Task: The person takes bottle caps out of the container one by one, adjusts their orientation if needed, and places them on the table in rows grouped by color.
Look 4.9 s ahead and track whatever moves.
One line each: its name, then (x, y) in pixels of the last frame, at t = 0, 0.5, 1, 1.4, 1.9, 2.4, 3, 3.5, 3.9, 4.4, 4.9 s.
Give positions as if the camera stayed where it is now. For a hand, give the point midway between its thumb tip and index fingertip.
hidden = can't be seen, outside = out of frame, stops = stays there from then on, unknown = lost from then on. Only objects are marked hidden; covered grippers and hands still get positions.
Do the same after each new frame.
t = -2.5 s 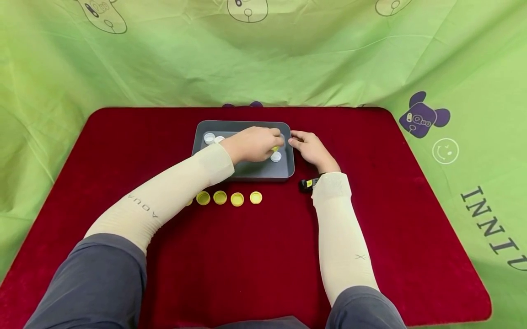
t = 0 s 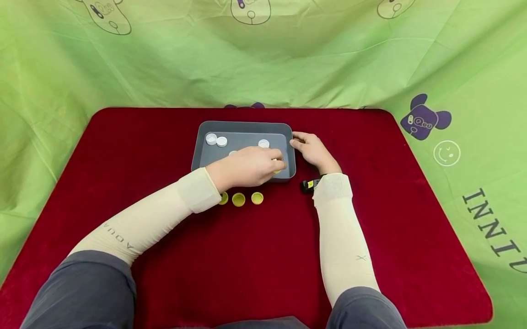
yellow bottle cap: (278, 170) (278, 176) (277, 182) (278, 188) (280, 193) (281, 198) hidden hidden hidden hidden hidden
left hand: (282, 170) (283, 175) (284, 182) (285, 187) (288, 192) (288, 198) (289, 202) (287, 204) stops

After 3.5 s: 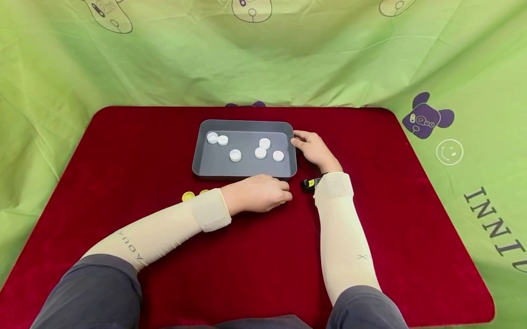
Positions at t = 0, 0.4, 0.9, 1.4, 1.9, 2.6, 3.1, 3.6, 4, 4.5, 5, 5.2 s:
left hand: (288, 203) (288, 203) (287, 204) (287, 204) (288, 204) (288, 204) (288, 204) (286, 204) (282, 203) (275, 199) (265, 187) (262, 182)

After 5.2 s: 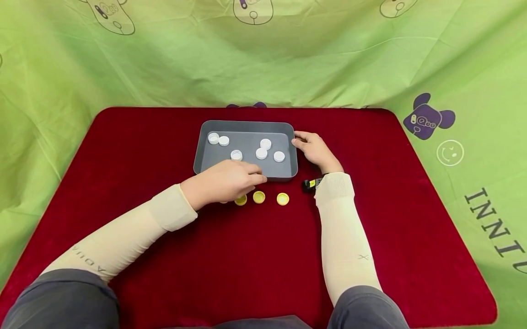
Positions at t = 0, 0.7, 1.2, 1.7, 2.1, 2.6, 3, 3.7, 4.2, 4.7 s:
left hand: (263, 183) (244, 163) (231, 154) (227, 146) (225, 142) stops

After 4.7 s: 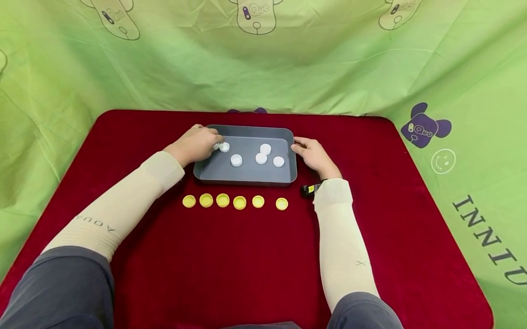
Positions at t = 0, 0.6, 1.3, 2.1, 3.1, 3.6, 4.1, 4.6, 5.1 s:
white bottle cap: (216, 146) (217, 150) (218, 155) (214, 162) (204, 180) (201, 189) (196, 201) hidden hidden
left hand: (222, 145) (224, 149) (225, 155) (221, 162) (211, 179) (209, 187) (204, 200) (201, 208) (197, 218)

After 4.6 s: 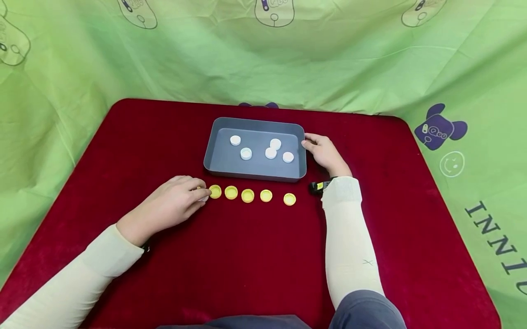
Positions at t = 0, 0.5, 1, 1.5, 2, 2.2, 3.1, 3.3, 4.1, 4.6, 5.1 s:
left hand: (210, 199) (206, 208) (203, 213) (202, 215) (202, 215) (201, 215) (203, 210) (203, 209) (212, 200) (218, 190) (228, 176)

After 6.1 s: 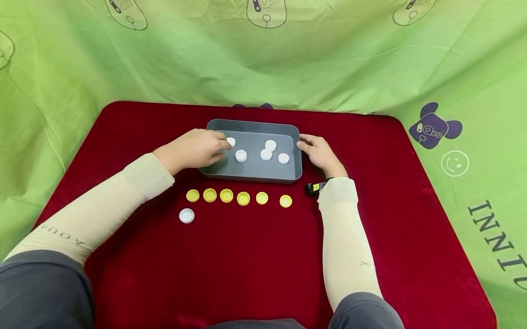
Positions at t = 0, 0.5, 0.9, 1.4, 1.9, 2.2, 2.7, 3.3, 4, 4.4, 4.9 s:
left hand: (229, 153) (233, 148) (234, 145) (235, 143) (238, 143) (238, 143) (239, 144) (239, 144) (239, 145) stops

